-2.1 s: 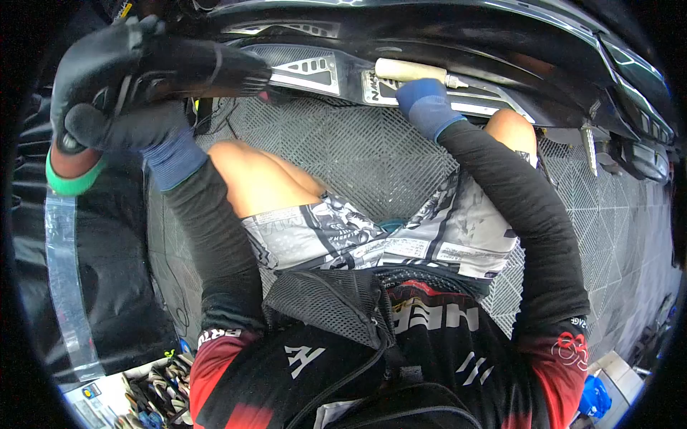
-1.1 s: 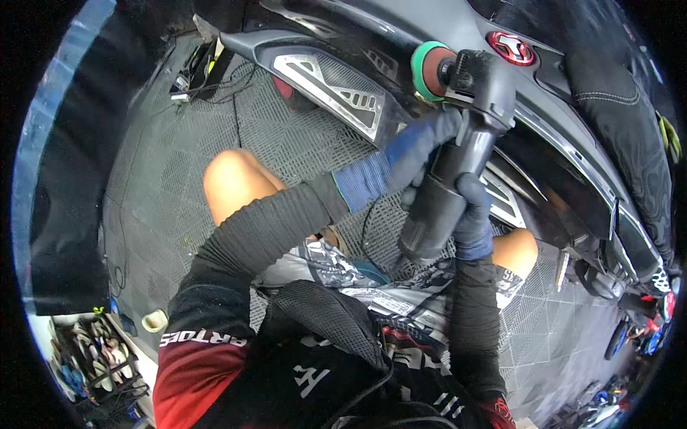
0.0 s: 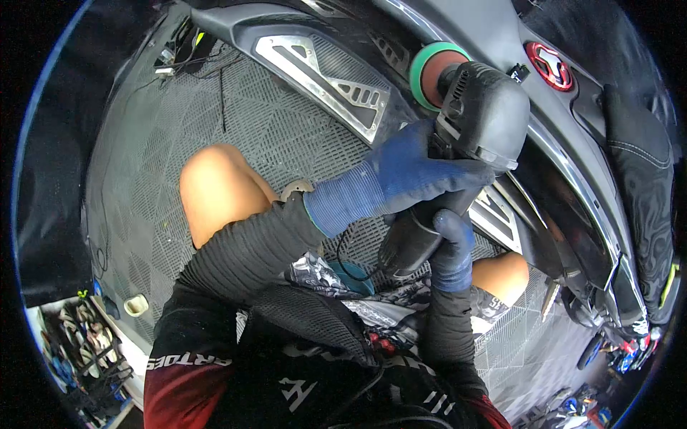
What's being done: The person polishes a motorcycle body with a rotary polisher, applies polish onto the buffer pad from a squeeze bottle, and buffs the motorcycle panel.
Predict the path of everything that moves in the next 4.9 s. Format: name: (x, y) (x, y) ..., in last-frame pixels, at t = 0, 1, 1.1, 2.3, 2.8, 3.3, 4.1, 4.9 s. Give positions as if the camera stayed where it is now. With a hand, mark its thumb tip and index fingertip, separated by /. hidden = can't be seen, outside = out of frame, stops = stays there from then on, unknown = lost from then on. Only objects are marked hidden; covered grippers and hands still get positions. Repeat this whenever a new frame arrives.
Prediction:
black rotary polisher with green pad: (459, 159) (457, 154) (458, 157) (421, 125) (377, 89) (359, 73) (378, 89) (376, 83)
left hand: (484, 183)/(462, 120) (490, 174)/(475, 127) (492, 171)/(478, 129) (457, 152)/(459, 115) (416, 108)/(411, 81) (390, 97)/(396, 54) (408, 113)/(410, 69) (407, 108)/(413, 66)
right hand: (437, 219)/(421, 175) (455, 209)/(414, 179) (448, 216)/(410, 183) (429, 200)/(388, 159) (388, 187)/(354, 147) (368, 172)/(338, 130) (386, 184)/(351, 143) (382, 174)/(351, 144)

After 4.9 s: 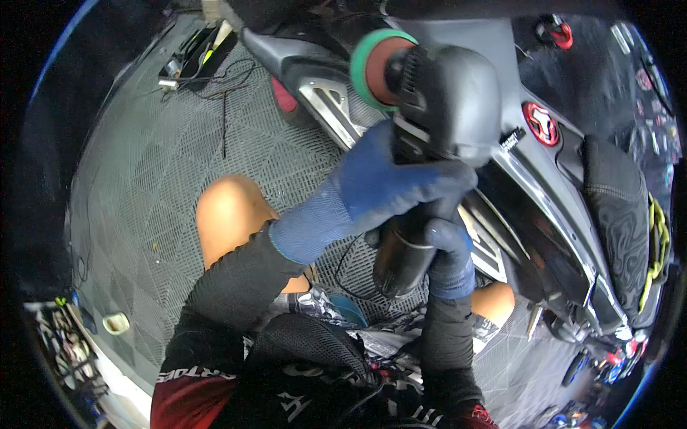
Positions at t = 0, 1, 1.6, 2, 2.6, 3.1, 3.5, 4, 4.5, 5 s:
black rotary polisher with green pad: (432, 152) (464, 188) (471, 204) (456, 190) (472, 202) (480, 208) (464, 201) (463, 202) (472, 210) (455, 194)
left hand: (469, 184)/(458, 141) (487, 202)/(468, 170) (493, 206)/(470, 176) (463, 196)/(451, 171) (496, 204)/(471, 183) (506, 210)/(480, 190) (483, 196)/(461, 171) (490, 197)/(464, 172) (500, 193)/(472, 182) (478, 199)/(459, 166)
right hand: (437, 225)/(389, 194) (456, 237)/(427, 203) (466, 242)/(436, 217) (451, 243)/(426, 208) (467, 244)/(445, 207) (473, 246)/(451, 207) (463, 244)/(436, 208) (450, 243)/(427, 211) (466, 243)/(441, 210) (450, 242)/(422, 203)

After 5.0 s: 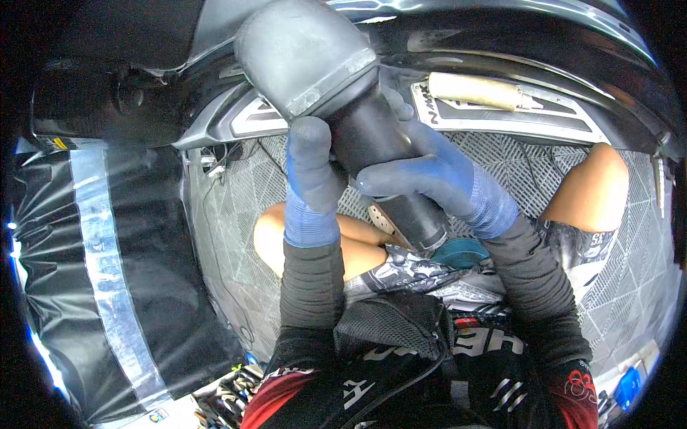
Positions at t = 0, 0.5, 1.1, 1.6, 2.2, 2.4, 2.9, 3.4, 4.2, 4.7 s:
black rotary polisher with green pad: (346, 116) (410, 102) (402, 121) (394, 106) (424, 95) (442, 88) (451, 82) (458, 80) (459, 86) (461, 86)
left hand: (281, 139)/(369, 65) (362, 82)/(422, 61) (346, 111)/(424, 69) (335, 96)/(403, 67) (331, 64)/(449, 48) (320, 54)/(460, 42) (314, 55)/(473, 29) (323, 31)/(494, 24) (343, 75)/(495, 51) (343, 62)/(492, 41)
right hand: (364, 188)/(352, 146) (405, 168)/(392, 143) (401, 175)/(403, 154) (412, 196)/(384, 149) (476, 210)/(418, 167) (509, 208)/(434, 165) (511, 227)/(458, 153) (494, 227)/(450, 147) (494, 238)/(467, 159) (495, 238)/(469, 165)

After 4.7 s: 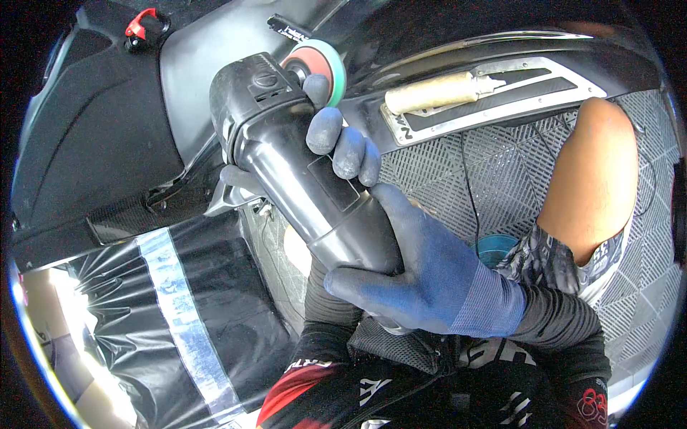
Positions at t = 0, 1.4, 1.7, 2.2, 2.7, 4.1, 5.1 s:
black rotary polisher with green pad: (298, 166) (303, 166) (296, 165) (298, 162) (295, 170) (247, 201) (303, 188)
left hand: (226, 188)/(321, 96) (235, 188)/(332, 111) (220, 176)/(327, 82) (211, 170)/(319, 90) (218, 173)/(269, 122) (219, 221)/(246, 162) (219, 188)/(320, 102)
right hand: (337, 288)/(362, 211) (352, 281)/(366, 210) (356, 269)/(354, 198) (359, 252)/(346, 204) (386, 257)/(373, 204) (285, 264)/(299, 230) (335, 276)/(348, 216)

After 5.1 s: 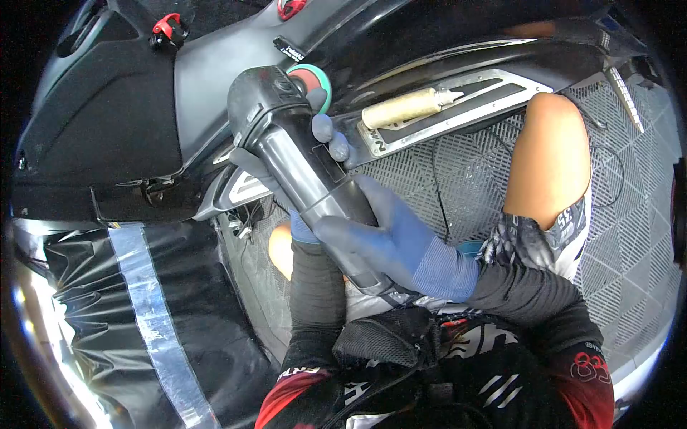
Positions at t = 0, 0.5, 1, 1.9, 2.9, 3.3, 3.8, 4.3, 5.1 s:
black rotary polisher with green pad: (301, 161) (302, 161) (306, 154) (310, 146) (320, 139) (310, 150) (319, 141) (329, 142) (341, 160)
left hand: (229, 162)/(317, 98) (236, 172)/(323, 103) (240, 166)/(332, 81) (242, 163)/(337, 81) (255, 153)/(356, 80) (248, 163)/(335, 85) (245, 154)/(353, 70) (247, 153)/(365, 75) (274, 146)/(367, 97)
right hand: (325, 225)/(333, 192) (330, 241)/(353, 190) (345, 238)/(358, 183) (345, 240)/(363, 177) (352, 241)/(375, 170) (345, 237)/(359, 178) (353, 241)/(369, 163) (362, 246)/(374, 177) (370, 251)/(388, 197)

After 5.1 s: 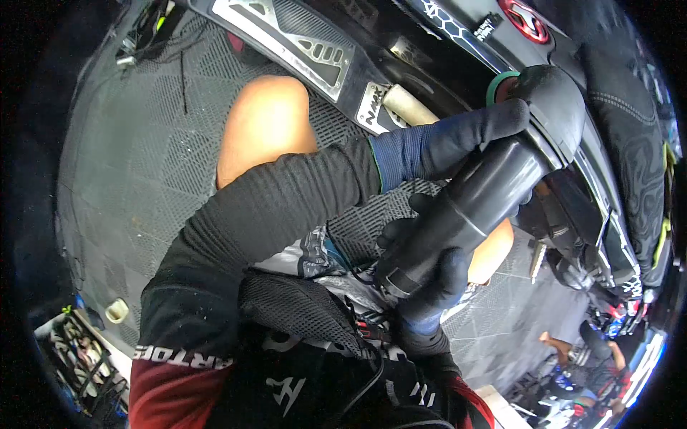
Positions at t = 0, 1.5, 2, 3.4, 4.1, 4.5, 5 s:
black rotary polisher with green pad: (499, 172) (517, 192) (513, 196) (511, 153) (502, 171) (491, 164) (522, 172)
left hand: (509, 107)/(541, 169) (542, 100)/(572, 153) (531, 83)/(576, 136) (502, 53)/(556, 91) (495, 68)/(551, 99) (481, 69)/(541, 136) (536, 101)/(537, 155)
right hand: (464, 255)/(439, 200) (493, 274)/(451, 221) (494, 281)/(449, 232) (554, 230)/(480, 198) (527, 256)/(468, 214) (484, 237)/(436, 191) (519, 209)/(477, 173)

